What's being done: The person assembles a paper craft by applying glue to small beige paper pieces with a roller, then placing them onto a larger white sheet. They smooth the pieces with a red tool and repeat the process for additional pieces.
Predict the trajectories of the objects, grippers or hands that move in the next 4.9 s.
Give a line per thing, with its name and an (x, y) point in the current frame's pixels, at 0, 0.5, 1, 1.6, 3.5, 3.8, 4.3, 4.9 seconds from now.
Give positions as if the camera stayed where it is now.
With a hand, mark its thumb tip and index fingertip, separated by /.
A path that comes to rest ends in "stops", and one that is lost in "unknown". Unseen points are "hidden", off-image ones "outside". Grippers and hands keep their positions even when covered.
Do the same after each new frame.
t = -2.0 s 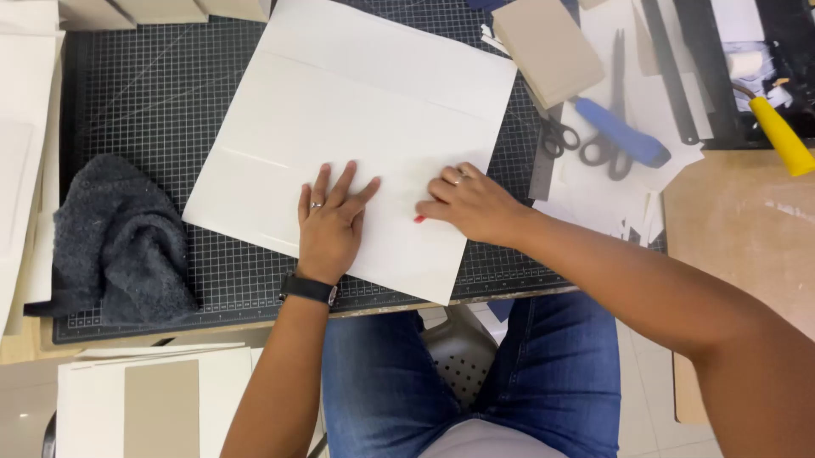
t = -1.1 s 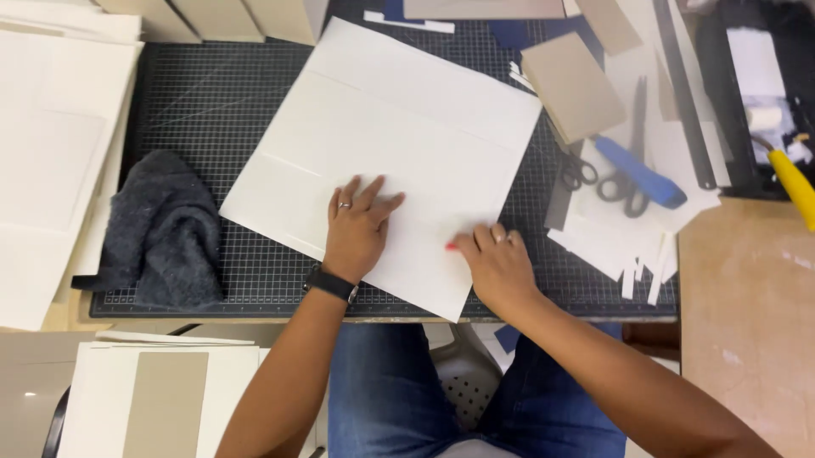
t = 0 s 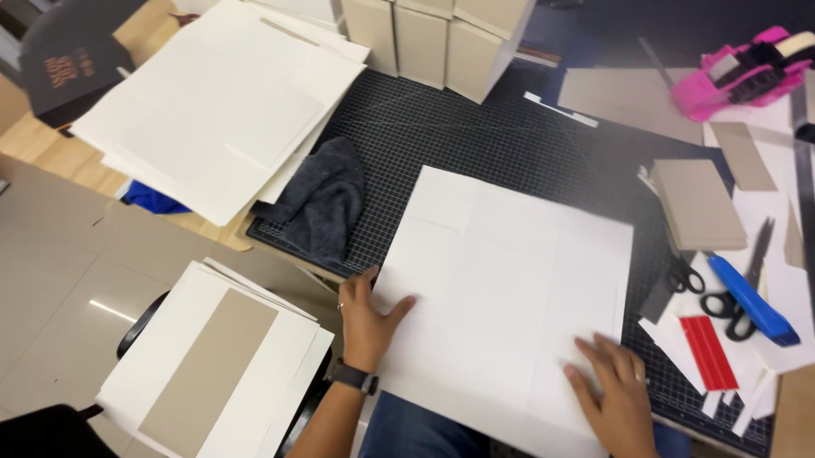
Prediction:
large white sheet with beige backing panels: (507, 305) (423, 323) outside (187, 121) (274, 114) (274, 114) (274, 114) hidden
large white sheet with a beige centre strip: (211, 371) (211, 371) (211, 371) (211, 371) (305, 313) (479, 246) (490, 250) (509, 237)
left hand: (412, 296)/(377, 264) (344, 271)/(320, 283) outside (287, 143)/(276, 138) (172, 169)/(166, 162) (616, 159)/(604, 106) (540, 277)/(530, 235) (553, 268)/(538, 226)
right hand: (570, 370)/(577, 342) (598, 340)/(608, 312) (596, 337)/(611, 317) (585, 336)/(598, 317) (503, 385)/(490, 337) (606, 354)/(581, 307) (681, 264)/(724, 239) (683, 228)/(747, 202)

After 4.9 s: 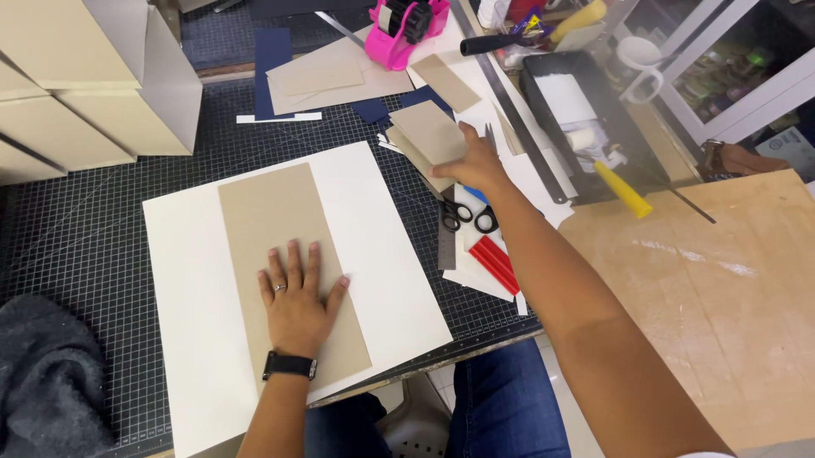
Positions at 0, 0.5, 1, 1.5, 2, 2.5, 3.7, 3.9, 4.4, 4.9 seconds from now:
small beige card: (429, 134) (441, 125) (448, 112) (442, 126) (443, 127) (457, 103) (628, 290) (639, 288) (648, 290) (640, 290)
small beige card: (410, 150) (410, 150) (410, 150) (410, 150) (427, 145) (450, 114) (735, 317) (733, 313) (747, 315) (754, 318)
left hand: (348, 280)/(315, 247) (347, 280)/(315, 246) (346, 278)/(313, 246) (348, 279)/(315, 245) (349, 279)/(316, 245) (362, 260)/(335, 238) (601, 319)/(588, 301) (616, 316)/(598, 293) (623, 316)/(605, 292) (610, 314)/(596, 293)
right hand: (429, 175)/(461, 124) (436, 166)/(470, 123) (437, 155)/(474, 118) (437, 157)/(475, 118) (437, 172)/(474, 119) (443, 162)/(487, 101) (756, 364)/(776, 356) (745, 354)/(766, 346) (739, 354)/(762, 347) (733, 356)/(753, 347)

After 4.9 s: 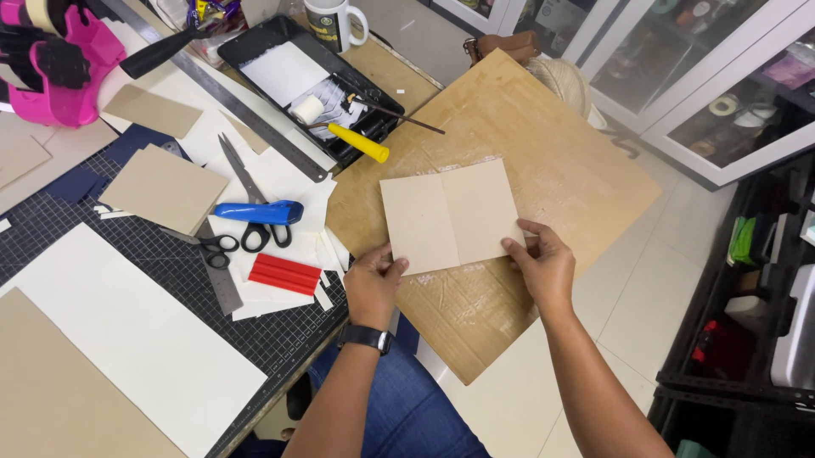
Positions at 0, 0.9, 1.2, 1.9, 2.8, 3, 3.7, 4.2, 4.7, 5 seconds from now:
small beige card: (483, 211) (427, 203) stops
glue roller with yellow handle: (337, 130) (337, 130) (337, 130) (314, 89) (340, 107) (309, 82) (320, 78) (476, 202) (453, 204) (466, 261)
left hand: (404, 260)/(390, 246) (367, 261)/(367, 250) (378, 258)/(379, 250) (347, 196)/(348, 182) (341, 197)/(342, 161) (339, 198)/(341, 162) (338, 199)/(340, 164) (387, 255)/(391, 227) (393, 266)/(393, 239) (395, 269)/(391, 241)
right hand: (507, 241)/(520, 224) (494, 245)/(502, 222) (423, 194)/(425, 175) (325, 102)/(324, 88) (351, 97)/(347, 93) (317, 86)/(319, 83) (333, 87)/(328, 74) (491, 223)/(489, 203) (462, 223)/(462, 211) (479, 279)/(479, 271)

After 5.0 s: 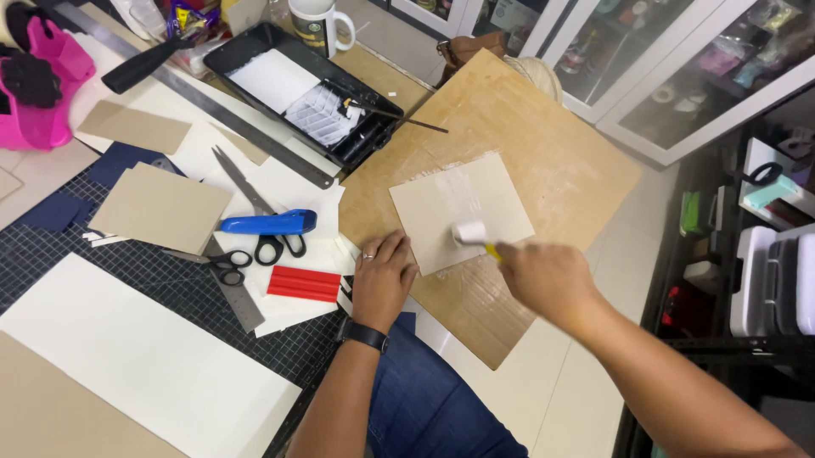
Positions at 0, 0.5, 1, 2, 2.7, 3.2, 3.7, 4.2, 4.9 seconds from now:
glue roller with yellow handle: (492, 249) (457, 213) (440, 203) (439, 258) (463, 285) (356, 131) (353, 126) (517, 222) (528, 202)
left hand: (418, 266)/(409, 239) (412, 266)/(407, 242) (408, 274)/(400, 246) (398, 276)/(390, 254) (400, 279)/(389, 252) (400, 280)/(391, 250) (404, 280)/(392, 251) (407, 283)/(389, 253) (415, 287)/(390, 254)
right hand: (507, 265)/(503, 258) (472, 228)/(470, 217) (452, 217)/(452, 206) (459, 279)/(458, 269) (483, 294)/(483, 275) (371, 135)/(366, 126) (365, 132)/(360, 121) (529, 237)/(527, 222) (539, 221)/(533, 202)

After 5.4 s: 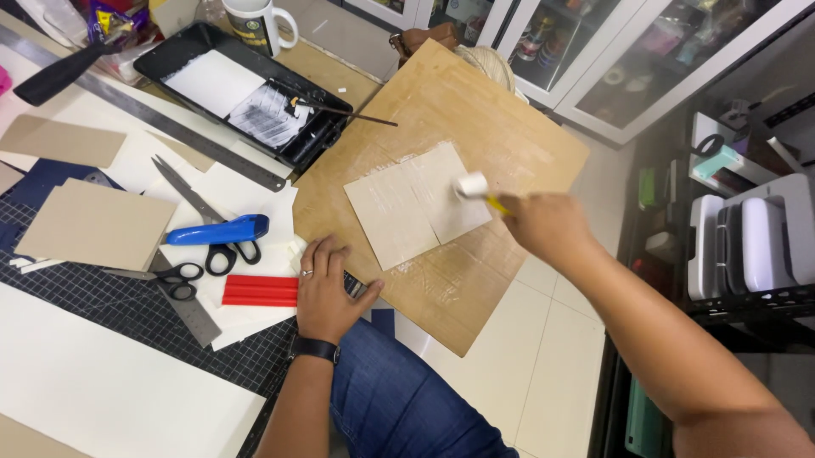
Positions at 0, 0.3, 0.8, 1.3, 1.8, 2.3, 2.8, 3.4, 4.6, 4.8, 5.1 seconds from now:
glue roller with yellow handle: (494, 204) (471, 162) (470, 163) (462, 168) (450, 191) (447, 204) (451, 239) (403, 188) (403, 259) (367, 203) (425, 283)
left hand: (378, 284)/(349, 253) (379, 283)/(349, 250) (379, 282)/(349, 250) (379, 282)/(348, 250) (379, 282)/(347, 251) (378, 281)/(347, 252) (378, 284)/(347, 253) (365, 278)/(345, 251) (356, 275)/(345, 254) (353, 274)/(342, 254) (348, 270)/(343, 253)
right hand: (508, 220)/(503, 207) (483, 176)/(478, 163) (480, 180)/(475, 166) (473, 185)/(467, 171) (464, 210)/(458, 196) (462, 225)/(456, 209) (466, 257)/(460, 241) (414, 206)/(412, 191) (421, 277)/(415, 260) (382, 221)/(380, 209) (444, 298)/(438, 281)

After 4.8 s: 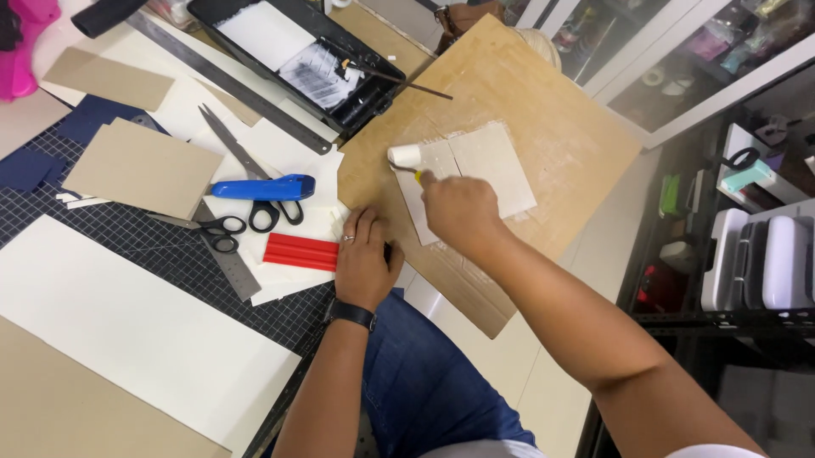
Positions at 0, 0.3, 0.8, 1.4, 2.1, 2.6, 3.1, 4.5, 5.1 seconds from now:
glue roller with yellow handle: (419, 176) (475, 262) (536, 199) (572, 187) (490, 178) (481, 148) (558, 110) (571, 223) (540, 249)
right hand: (433, 196)/(430, 183) (494, 278)/(486, 261) (559, 200)/(540, 194) (599, 189)/(574, 182) (514, 179)/(495, 172) (502, 150)/(484, 143) (581, 106)/(567, 102) (588, 245)/(579, 225) (556, 262)/(552, 251)

